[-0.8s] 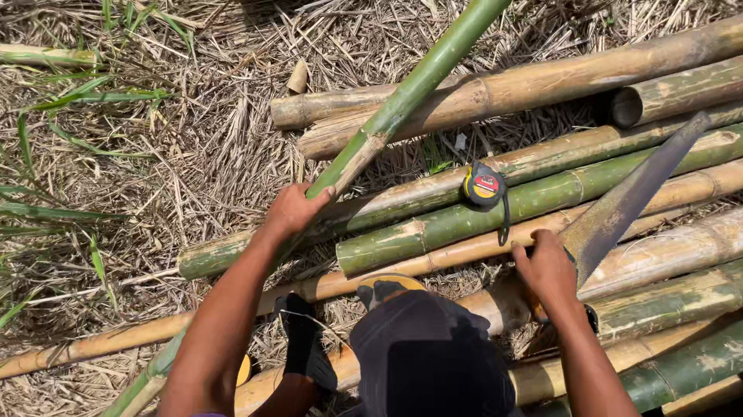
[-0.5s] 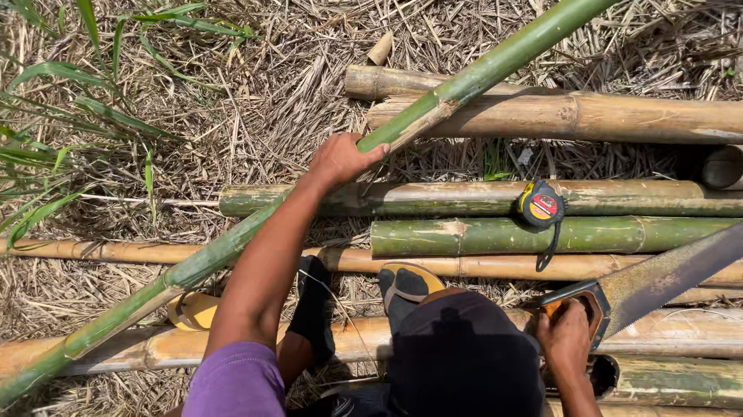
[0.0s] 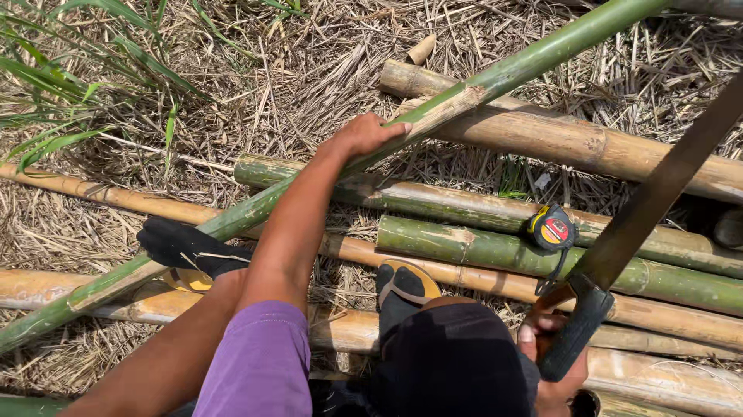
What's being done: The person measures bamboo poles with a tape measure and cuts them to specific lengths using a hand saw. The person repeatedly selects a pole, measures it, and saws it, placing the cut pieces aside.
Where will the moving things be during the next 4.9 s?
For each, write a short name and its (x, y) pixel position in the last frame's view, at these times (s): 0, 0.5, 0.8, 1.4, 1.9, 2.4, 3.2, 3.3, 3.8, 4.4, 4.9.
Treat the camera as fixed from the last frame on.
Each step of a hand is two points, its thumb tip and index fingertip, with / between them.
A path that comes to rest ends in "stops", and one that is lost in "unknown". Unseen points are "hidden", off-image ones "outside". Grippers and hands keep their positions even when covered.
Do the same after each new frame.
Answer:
hand saw with black handle: (633, 226) (428, 144) (426, 135) (427, 142) (460, 196) (453, 193) (486, 253) (463, 213) (485, 255) (481, 235) (413, 116)
left hand: (407, 128)/(386, 141) (402, 130)/(385, 146) (408, 130)/(383, 139) (408, 126)/(382, 142) (400, 125)/(380, 134) (390, 157)/(374, 132) (386, 161)/(370, 140) (386, 159)/(371, 139) (389, 162)/(373, 139) (388, 159)/(378, 138) (393, 154)/(378, 127)
right hand: (535, 328)/(555, 323) (462, 232)/(467, 224) (464, 233)/(468, 224) (463, 237)/(465, 229) (501, 291)/(502, 282) (495, 304)/(496, 291) (522, 360)/(522, 339) (499, 304)/(498, 286) (519, 342)/(518, 323) (530, 326)/(526, 309) (467, 230)/(468, 226)

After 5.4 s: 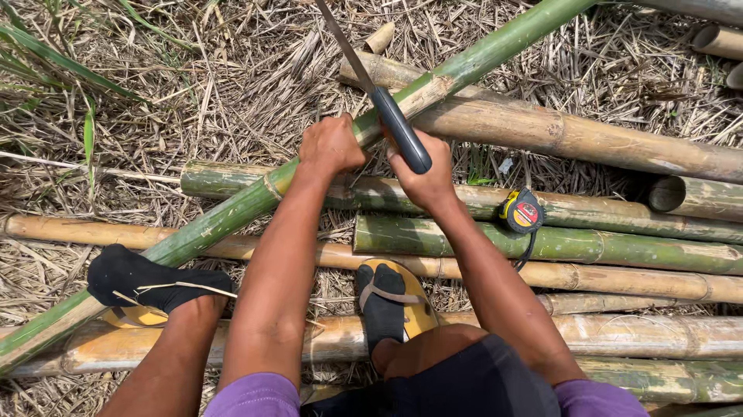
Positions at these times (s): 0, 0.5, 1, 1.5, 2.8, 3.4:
hand saw with black handle: (354, 60) (355, 78) (412, 183) (356, 66) (470, 257) (479, 268)
right hand: (401, 173)/(403, 170) (411, 191)/(412, 189) (447, 265)/(451, 263) (382, 179)/(394, 148) (528, 375)/(526, 340) (529, 375)/(526, 346)

